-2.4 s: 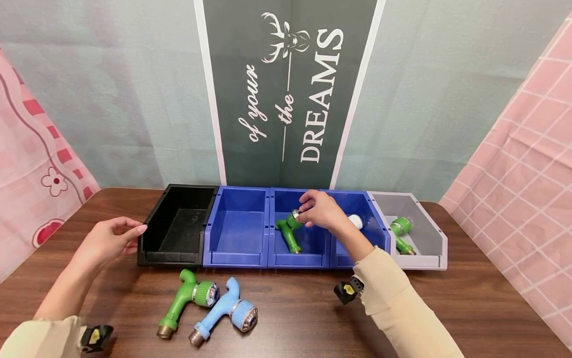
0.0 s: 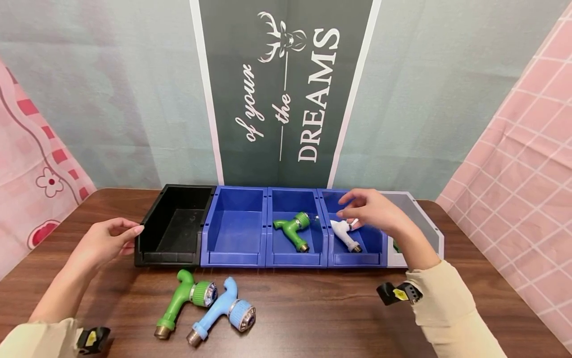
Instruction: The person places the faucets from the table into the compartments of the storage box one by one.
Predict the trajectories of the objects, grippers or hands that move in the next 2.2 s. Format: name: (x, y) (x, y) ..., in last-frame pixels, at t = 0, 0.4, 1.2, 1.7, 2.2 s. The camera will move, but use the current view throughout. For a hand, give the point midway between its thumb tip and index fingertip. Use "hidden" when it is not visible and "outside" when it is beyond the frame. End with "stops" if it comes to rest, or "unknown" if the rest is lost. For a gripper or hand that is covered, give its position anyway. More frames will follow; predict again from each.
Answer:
right hand: (345, 212) (370, 212) (425, 216) (443, 225) (446, 230)

